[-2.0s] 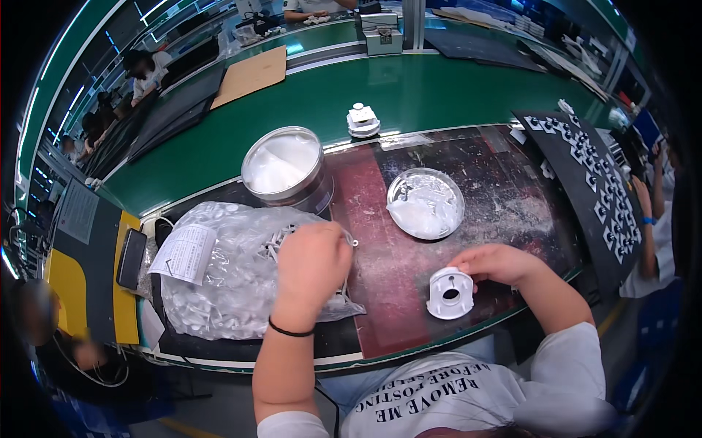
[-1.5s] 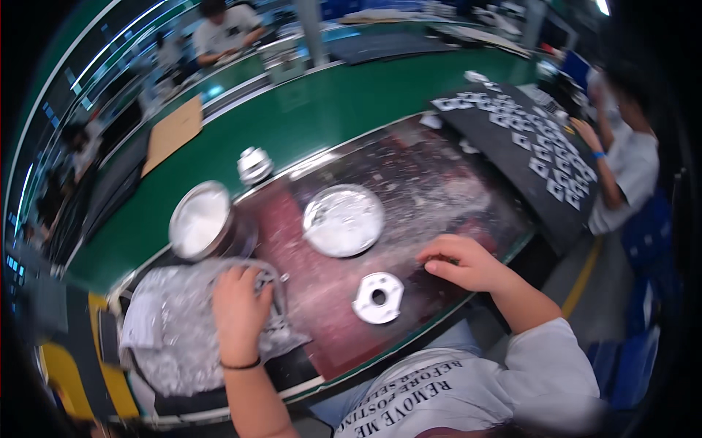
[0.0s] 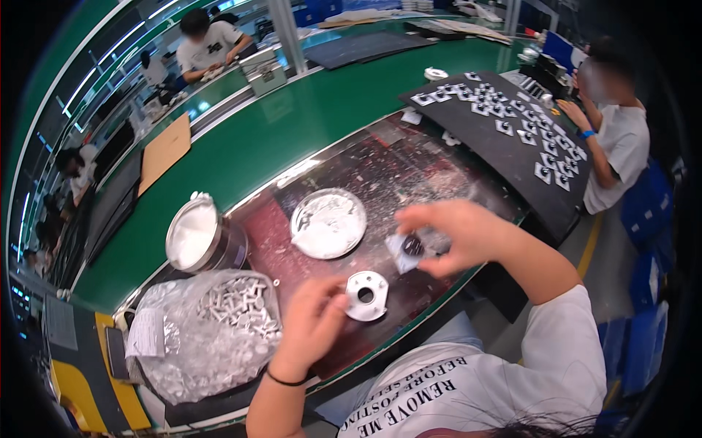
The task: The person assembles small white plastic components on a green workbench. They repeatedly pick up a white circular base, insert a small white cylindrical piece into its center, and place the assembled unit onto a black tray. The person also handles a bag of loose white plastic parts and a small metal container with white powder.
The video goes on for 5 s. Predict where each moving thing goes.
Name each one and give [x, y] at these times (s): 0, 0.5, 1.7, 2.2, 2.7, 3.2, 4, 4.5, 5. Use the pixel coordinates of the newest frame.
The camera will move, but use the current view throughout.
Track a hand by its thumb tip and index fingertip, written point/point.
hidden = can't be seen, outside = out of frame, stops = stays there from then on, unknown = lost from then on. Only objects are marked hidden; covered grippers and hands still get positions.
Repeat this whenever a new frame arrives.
square metal plate with black hub: [408, 249] [357, 295] [364, 293] [369, 295] stops
white flat-headed plastic pin: hidden hidden hidden hidden hidden hidden [314, 288] [364, 208] [361, 212]
left hand: [347, 299]/[343, 281] [352, 311]/[354, 298] [382, 321]/[353, 258] [382, 322]/[354, 258] [322, 305]/[304, 277] [258, 294]/[253, 288] [326, 298]/[304, 278] [333, 293]/[312, 263] [334, 295]/[316, 267]
right hand: [424, 265]/[397, 217] [382, 297]/[360, 283] [391, 310]/[374, 292] [397, 309]/[380, 296] [410, 289]/[399, 268] [420, 269]/[412, 256] [338, 290]/[321, 276] [371, 208]/[369, 203] [368, 213]/[367, 209]

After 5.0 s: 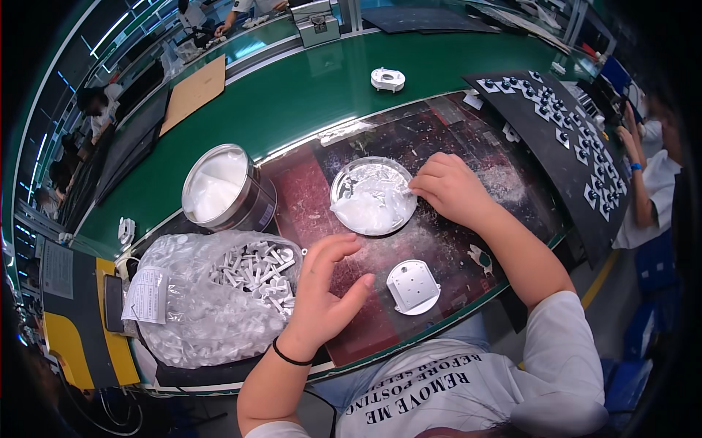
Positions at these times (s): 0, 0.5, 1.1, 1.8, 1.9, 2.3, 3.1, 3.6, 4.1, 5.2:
white round plastic base: [414, 288] [414, 288] [414, 288] [414, 289] [414, 289] [415, 289] [416, 289] [419, 286] [373, 101] [322, 121]
square metal plate with black hub: [414, 286] [414, 286] [414, 286] [413, 287] [414, 287] [414, 287] [414, 287] [418, 284] [373, 89] [325, 106]
white flat-headed plastic pin: [409, 191] [416, 185] [421, 240] [412, 258] [412, 259] [411, 259] [412, 261] [409, 265] [372, 78] [321, 96]
white round plastic base: [387, 79] [387, 79] [387, 79] [387, 79] [387, 79] [387, 79] [387, 79] [387, 79] [387, 79] [249, 119]
left hand: [369, 279]/[355, 245] [368, 282]/[359, 249] [409, 323]/[379, 238] [412, 316]/[383, 238] [412, 316]/[384, 237] [411, 316]/[384, 237] [411, 316]/[386, 237] [417, 318]/[379, 241] [295, 146]/[284, 131] [271, 143]/[267, 145]
right hand: [416, 193]/[415, 188] [422, 184]/[420, 186] [421, 251]/[410, 242] [410, 266]/[406, 258] [411, 266]/[407, 259] [411, 266]/[407, 258] [414, 268]/[408, 259] [444, 281]/[423, 255] [383, 90]/[386, 89] [390, 117]/[382, 103]

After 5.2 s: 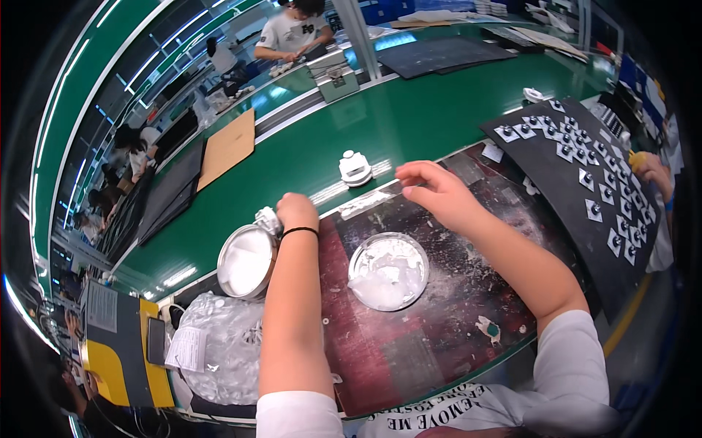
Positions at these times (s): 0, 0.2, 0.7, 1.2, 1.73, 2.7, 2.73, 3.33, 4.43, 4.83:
white round plastic base: [268, 220] [267, 218] [267, 213] [256, 203] [415, 364] [418, 370] [418, 371] [420, 371] [424, 363] [413, 363]
left hand: [303, 206]/[300, 207] [304, 189]/[307, 181] [251, 294]/[249, 264] [226, 384]/[219, 366] [260, 411]/[259, 393] unknown
right hand: [405, 193]/[398, 177] [419, 200]/[411, 191] [294, 210]/[275, 198] [285, 195]/[285, 185] [430, 315]/[413, 321] [431, 338]/[421, 341] [432, 338]/[421, 341] [432, 341]/[419, 343] [432, 330]/[414, 331] [433, 347]/[412, 333]

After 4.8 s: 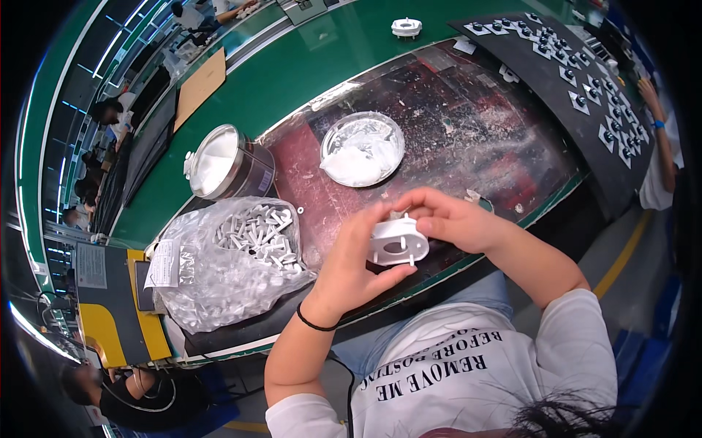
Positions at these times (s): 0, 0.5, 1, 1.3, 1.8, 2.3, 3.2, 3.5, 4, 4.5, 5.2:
white round plastic base: [406, 27] [406, 27] [406, 27] [358, 44] [420, 62] [458, 86] stops
square metal plate with black hub: [578, 102] [578, 102] [578, 102] [578, 102] [578, 102] [578, 102] [576, 105] [488, 144] [378, 229] [383, 218] [391, 232]
left hand: [411, 275]/[386, 206] [398, 279]/[410, 252] [411, 302]/[414, 262] [320, 291]/[305, 257] [277, 236]/[270, 219] [282, 228]/[277, 212] [282, 222]/[277, 208] [348, 244]/[352, 220] [374, 247]/[362, 242] [356, 237]/[342, 228] [405, 266]/[372, 194]
right hand: [416, 221]/[391, 210] [416, 230]/[404, 218] [405, 120]/[396, 104] [367, 57]/[364, 27] [447, 80]/[440, 58] [525, 158]/[517, 123] [573, 110]/[585, 87] [495, 158]/[489, 106] [387, 264]/[376, 201] [396, 242]/[375, 201] [411, 252]/[397, 226]

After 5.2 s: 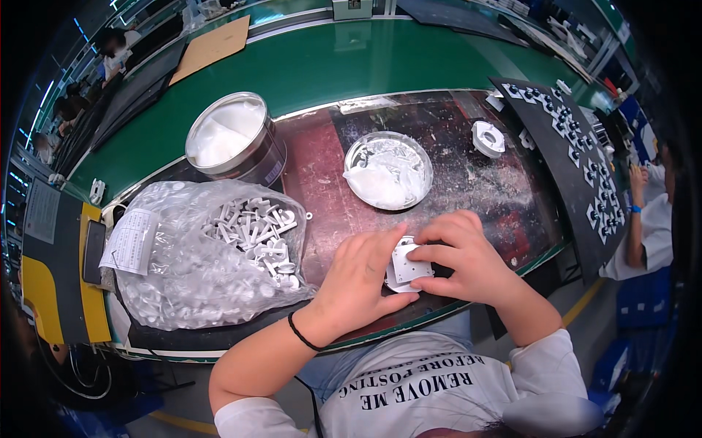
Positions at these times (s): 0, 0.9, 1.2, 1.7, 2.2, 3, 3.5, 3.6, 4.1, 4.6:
white flat-headed plastic pin: hidden hidden hidden hidden hidden hidden hidden hidden [390, 248] [424, 161]
left hand: [407, 296]/[402, 221] [409, 294]/[403, 224] [410, 293]/[403, 223] [410, 294]/[404, 226] [414, 310]/[402, 228] [397, 299]/[394, 224] [270, 227]/[269, 217] [269, 224]/[269, 216] [380, 258]/[379, 246] [372, 251]/[370, 239]
right hand: [420, 284]/[416, 257] [423, 287]/[414, 266] [421, 288]/[413, 266] [420, 289]/[410, 266] [437, 303]/[430, 268] [433, 298]/[442, 259] [464, 259]/[474, 229] [468, 258]/[476, 231] [406, 267]/[399, 244] [431, 180]/[426, 163]

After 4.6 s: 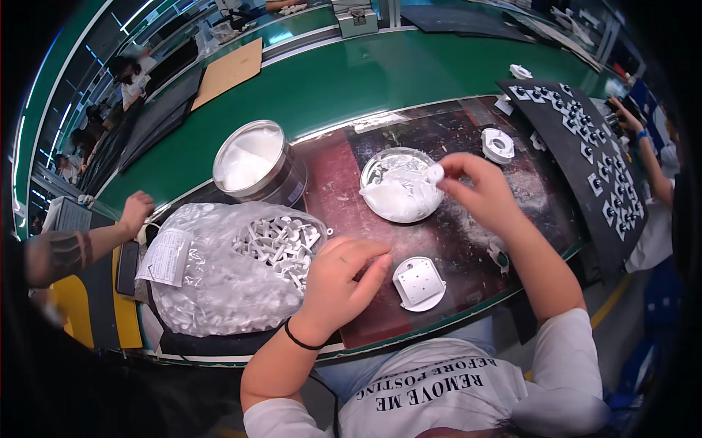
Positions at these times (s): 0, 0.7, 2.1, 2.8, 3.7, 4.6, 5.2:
white flat-headed plastic pin: [434, 174] [433, 183] [435, 185] [437, 212] [419, 257] [417, 260] [411, 260]
right hand: [441, 192]/[437, 176] [440, 187]/[439, 180] [440, 188]/[441, 182] [439, 211]/[429, 218] [419, 265]/[410, 253] [421, 268]/[411, 254] [439, 249]/[428, 237]

